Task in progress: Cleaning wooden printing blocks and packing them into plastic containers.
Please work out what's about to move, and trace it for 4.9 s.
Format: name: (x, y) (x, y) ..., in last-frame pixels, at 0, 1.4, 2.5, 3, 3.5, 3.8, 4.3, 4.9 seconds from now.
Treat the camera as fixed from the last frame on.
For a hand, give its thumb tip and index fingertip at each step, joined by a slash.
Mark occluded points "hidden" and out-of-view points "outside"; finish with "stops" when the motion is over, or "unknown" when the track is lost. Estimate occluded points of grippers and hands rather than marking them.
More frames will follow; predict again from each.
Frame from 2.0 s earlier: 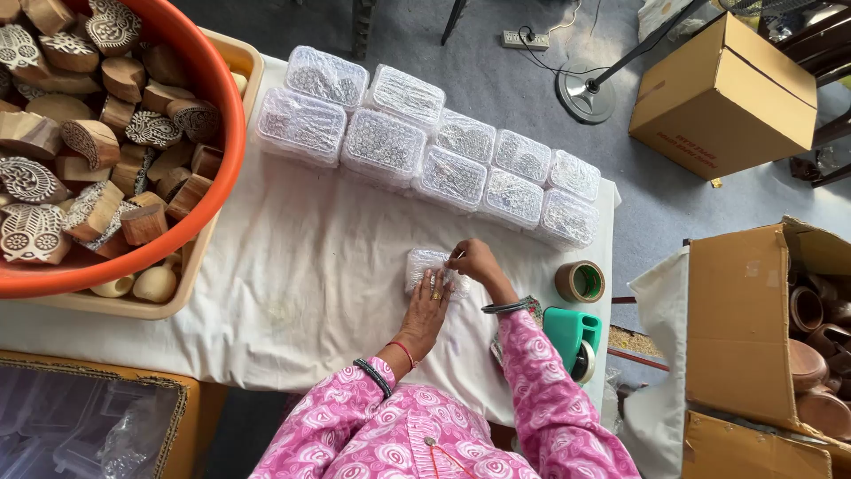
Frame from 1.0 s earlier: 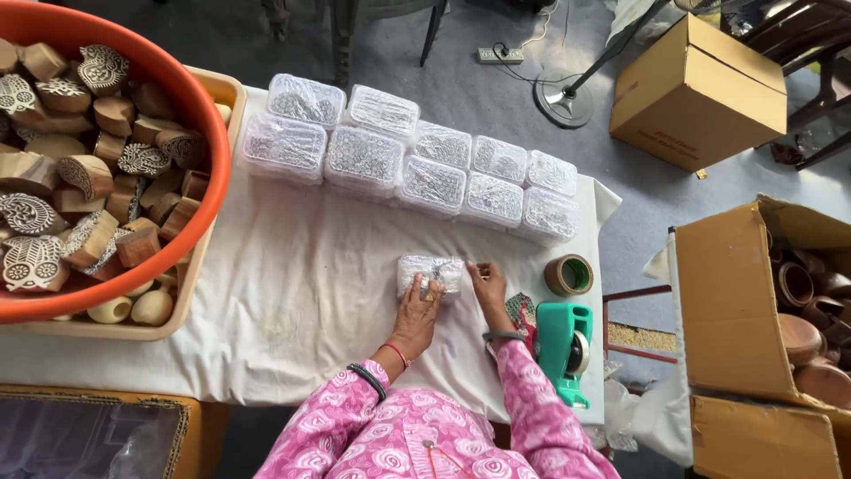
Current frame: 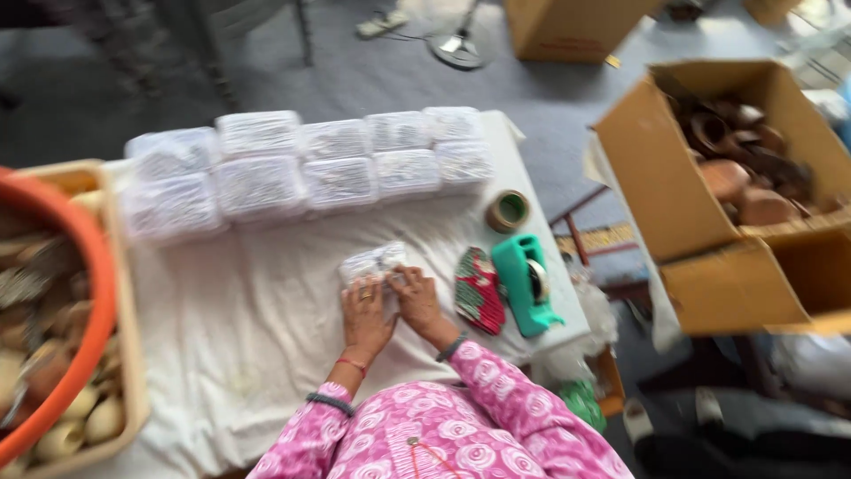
left hand: (397, 315)/(378, 277) (372, 309)/(375, 276) (386, 323)/(385, 285) (385, 328)/(386, 286) (385, 327)/(386, 287) (384, 327)/(387, 286) (395, 332)/(389, 294) (341, 283)/(351, 284)
right hand: (400, 297)/(387, 275) (566, 331)/(564, 335) (448, 306)/(458, 309) (390, 279)/(397, 276) (397, 279)/(400, 272) (395, 282)/(406, 270) (419, 264)/(427, 265) (421, 300)/(409, 276)

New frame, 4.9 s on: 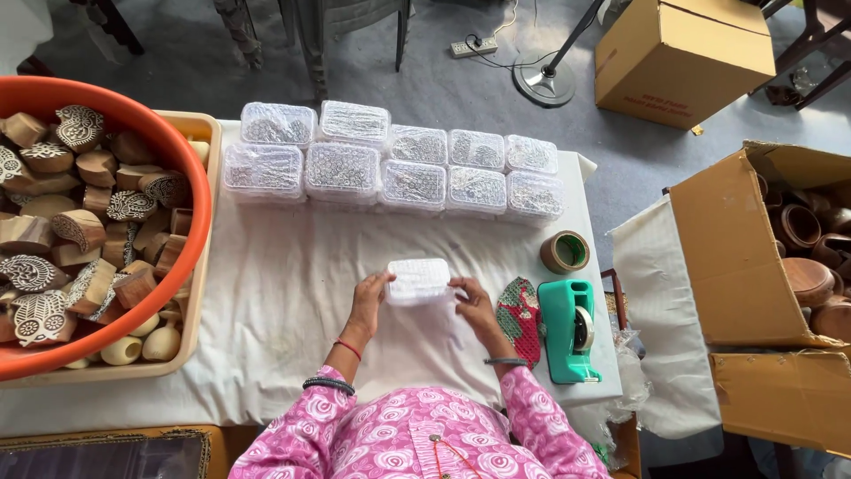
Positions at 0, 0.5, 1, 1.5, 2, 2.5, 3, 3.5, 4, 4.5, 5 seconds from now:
left hand: (386, 274)/(394, 277) (401, 307)/(386, 291) (403, 303)/(376, 273) (403, 310)/(398, 263) (403, 314)/(398, 264) (403, 315)/(398, 266) (405, 313)/(397, 265) (405, 312)/(397, 266) (410, 314)/(398, 267) (408, 305)/(401, 267) (405, 296)/(401, 268)
right hand: (457, 310)/(450, 283) (442, 303)/(446, 302) (442, 303)/(448, 298) (441, 301)/(446, 288) (438, 322)/(452, 301) (441, 306)/(459, 296) (419, 310)/(442, 261) (420, 317)/(434, 264) (420, 316)/(433, 262) (419, 309)/(430, 266) (418, 293)/(429, 269)

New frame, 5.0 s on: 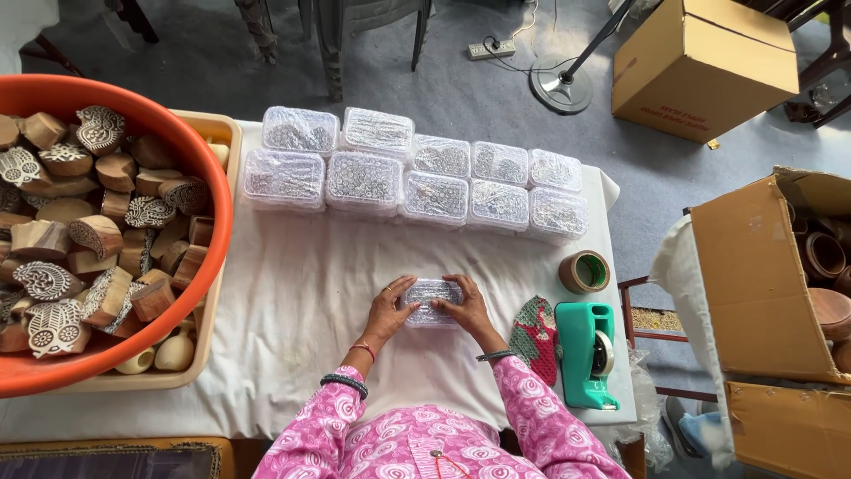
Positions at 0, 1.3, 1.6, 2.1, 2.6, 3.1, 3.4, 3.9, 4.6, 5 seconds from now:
film-wrapped clear plastic container: (431, 301) (432, 298) (432, 298) (440, 266) (449, 138) (445, 136) (442, 135) (447, 140) stops
left hand: (419, 305)/(415, 277) (412, 276)/(409, 272) (413, 277)/(410, 274) (385, 296)/(392, 303) (386, 295)/(394, 306) (389, 294)/(395, 309) (390, 293)/(396, 308) (389, 293)/(393, 308) (389, 294)/(393, 309) (387, 303)/(388, 307)
right hand: (431, 304)/(444, 279) (439, 289)/(442, 274) (441, 291)/(445, 271) (460, 296)/(454, 243) (461, 170)/(461, 118) (457, 167)/(452, 118) (457, 167)/(449, 118) (470, 150)/(483, 120) (475, 183)/(493, 158) (488, 314)/(491, 306)

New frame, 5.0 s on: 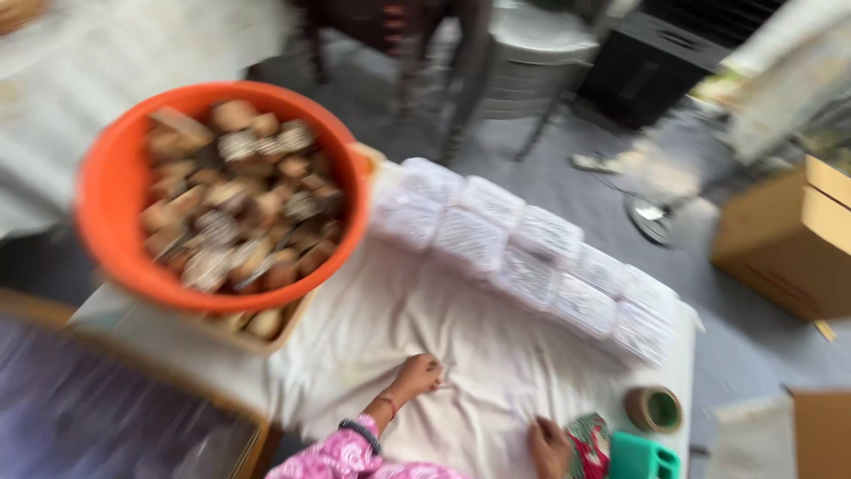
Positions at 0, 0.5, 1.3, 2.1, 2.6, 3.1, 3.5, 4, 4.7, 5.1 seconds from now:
carved paisley wooden printing block: (262, 209) (262, 209) (278, 205) (482, 368) (509, 381) (507, 371) (517, 371) (528, 381) (526, 367) (546, 396)
red and green patterned cloth: (588, 444) (588, 444) (588, 444) outside (564, 378) (562, 406) (547, 412) (557, 438) (547, 422) (568, 432)
left hand: (442, 367)/(441, 372) (324, 259)/(327, 255) (294, 215)/(273, 202) (471, 348)/(486, 346) (501, 348)/(517, 353) (492, 331)/(511, 347) (515, 349)/(531, 347) (516, 384)/(519, 357) (519, 388)/(519, 376) (536, 417)/(532, 403)
right hand: (534, 422)/(539, 415) (553, 405)/(553, 407) (541, 430)/(540, 429) (588, 452)/(595, 436) (538, 367)/(543, 356) (555, 369)/(557, 358) (511, 381)/(529, 369) (563, 389)/(547, 376) (530, 398)/(534, 383) (577, 389)/(559, 370)

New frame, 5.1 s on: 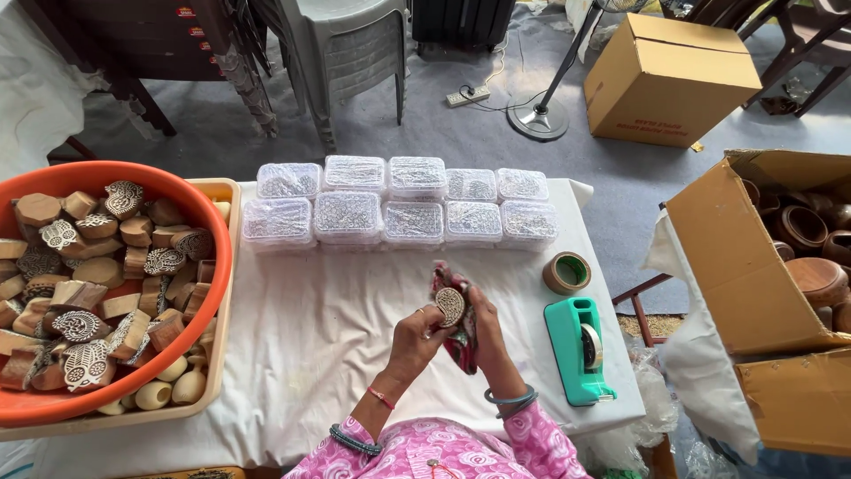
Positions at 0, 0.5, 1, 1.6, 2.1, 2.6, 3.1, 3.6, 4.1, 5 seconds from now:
carved paisley wooden printing block: (448, 307) (446, 309) (447, 314) (422, 323) (414, 327) (417, 321) (421, 304) (423, 304) (439, 304) (426, 301)
red and green patterned cloth: (457, 325) (464, 342) (456, 329) (437, 327) (432, 348) (440, 339) (435, 330) (435, 338) (449, 342) (423, 324)
left hand: (453, 329)/(446, 319) (445, 332)/(441, 324) (453, 333)/(447, 319) (407, 307)/(420, 307) (400, 305)/(419, 305) (395, 297)/(416, 305) (409, 287)/(420, 294) (412, 288)/(424, 288) (438, 318)/(425, 283) (403, 291)/(427, 287)
right hand: (473, 288)/(453, 280) (468, 303)/(465, 317) (455, 302)/(452, 294) (439, 329)/(438, 306) (430, 332)/(424, 318) (442, 326)/(438, 308) (429, 314)/(430, 309) (431, 314)/(436, 299) (454, 305)/(451, 304) (425, 336)/(418, 312)

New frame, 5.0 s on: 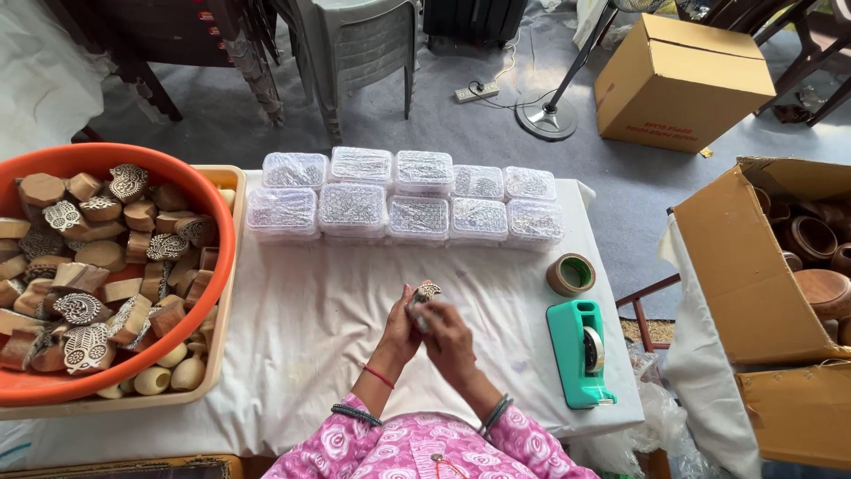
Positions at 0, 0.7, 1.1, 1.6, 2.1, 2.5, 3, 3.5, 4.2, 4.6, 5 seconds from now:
carved paisley wooden printing block: (427, 294) (431, 297) (424, 293) (430, 285) (410, 281) (422, 283) (427, 284) (405, 298) (421, 304) (428, 298) (431, 305)
red and green patterned cloth: (423, 317) (444, 315) (435, 300) (464, 321) (426, 323) (436, 306) (436, 325) (416, 320) (424, 318) (444, 310) (447, 291)
left hand: (404, 284)/(428, 279) (441, 309)/(429, 278) (439, 311)/(435, 286) (439, 307)/(441, 293) (397, 286)/(416, 281) (407, 288)/(425, 282) (415, 293)/(424, 283) (396, 283)/(399, 291) (405, 283)/(414, 277) (418, 273)/(435, 287) (413, 284)/(437, 286)
right hand: (425, 329)/(418, 305) (454, 311)/(444, 286) (442, 312)/(433, 287) (456, 285)/(447, 282) (433, 326)/(426, 299) (441, 300)/(437, 277) (429, 299)/(432, 285) (426, 334)/(415, 307) (440, 288)/(428, 279) (461, 276)/(452, 274) (450, 293)/(451, 278)

